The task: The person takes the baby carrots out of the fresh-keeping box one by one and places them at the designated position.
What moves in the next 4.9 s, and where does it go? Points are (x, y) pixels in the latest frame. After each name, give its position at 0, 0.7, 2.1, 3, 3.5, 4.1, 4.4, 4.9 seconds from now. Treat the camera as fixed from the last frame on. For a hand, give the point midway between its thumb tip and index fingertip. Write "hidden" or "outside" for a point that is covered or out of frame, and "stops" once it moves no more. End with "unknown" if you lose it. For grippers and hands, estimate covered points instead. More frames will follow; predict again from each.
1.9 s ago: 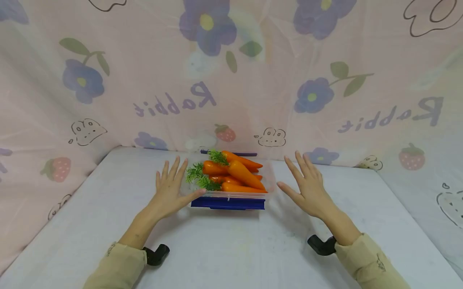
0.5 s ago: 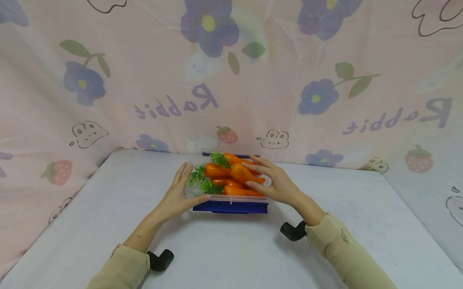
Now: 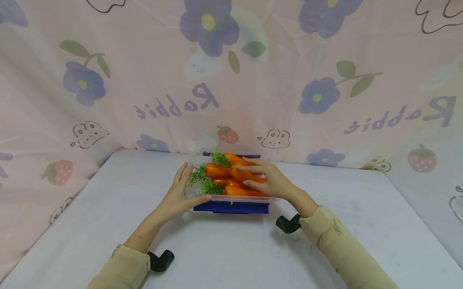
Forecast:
orange toy carrot with green leaves: (246, 177) (246, 175) (266, 157) (294, 170) (295, 181) (293, 189) stops
right hand: (243, 177) (242, 176) (262, 156) (290, 162) (293, 169) (292, 178) (292, 178) (295, 163)

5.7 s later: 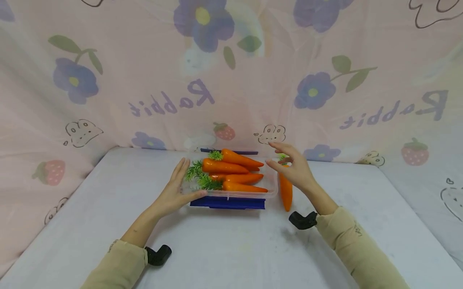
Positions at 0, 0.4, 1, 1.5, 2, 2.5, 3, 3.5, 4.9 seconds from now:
orange toy carrot with green leaves: (242, 188) (242, 188) (242, 188) (242, 188) (237, 187) (237, 184) (241, 170) (256, 164) (300, 167)
right hand: (271, 152) (256, 159) (240, 178) (234, 183) (232, 188) (232, 185) (238, 172) (252, 164) (301, 159)

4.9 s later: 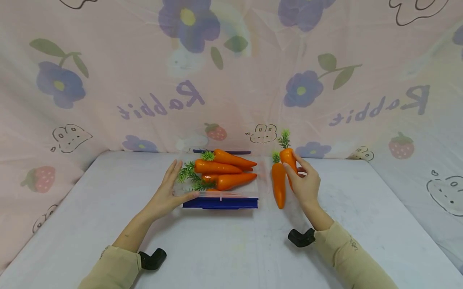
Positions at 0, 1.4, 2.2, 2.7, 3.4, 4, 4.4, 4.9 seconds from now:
orange toy carrot with green leaves: (290, 165) (294, 179) stops
right hand: (292, 157) (297, 170) (295, 158) (280, 153) (247, 161) (228, 179) (221, 185) (223, 188)

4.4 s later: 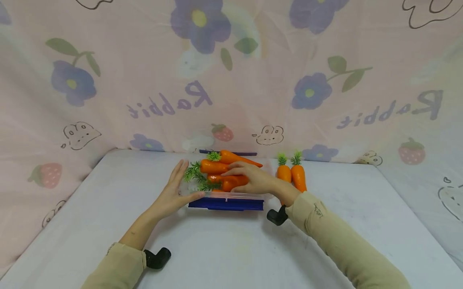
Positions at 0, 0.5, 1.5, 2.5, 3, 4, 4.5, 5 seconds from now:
orange toy carrot with green leaves: (235, 182) (235, 184) (234, 170) (269, 156) (295, 161) (314, 174) (314, 179) (315, 182)
right hand: (227, 186) (229, 188) (227, 172) (264, 153) (291, 154) (314, 166) (316, 168) (317, 169)

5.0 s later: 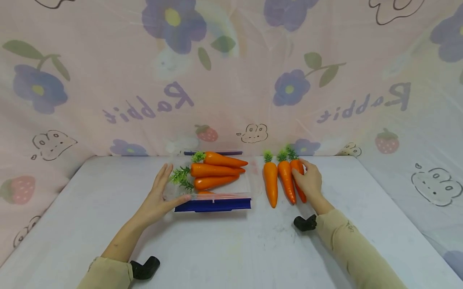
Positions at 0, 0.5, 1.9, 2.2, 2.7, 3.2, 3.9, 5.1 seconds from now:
orange toy carrot with green leaves: (212, 171) (212, 171) (212, 171) (212, 171) (212, 171) (208, 170) (211, 171) (243, 161)
right hand: (301, 164) (295, 150) (239, 147) (227, 153) (206, 169) (199, 177) (204, 175) (241, 162)

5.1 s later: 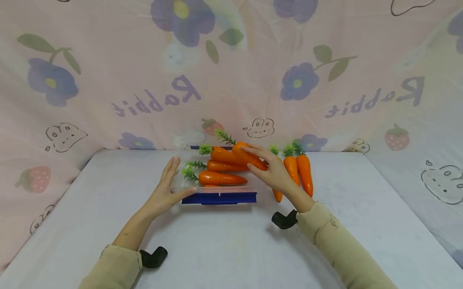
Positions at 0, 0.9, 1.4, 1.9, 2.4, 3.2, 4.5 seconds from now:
orange toy carrot with green leaves: (250, 157) (292, 153) (312, 160) (318, 168) stops
right hand: (247, 157) (292, 150) (314, 156) (321, 161) (321, 164) (310, 148) (243, 145)

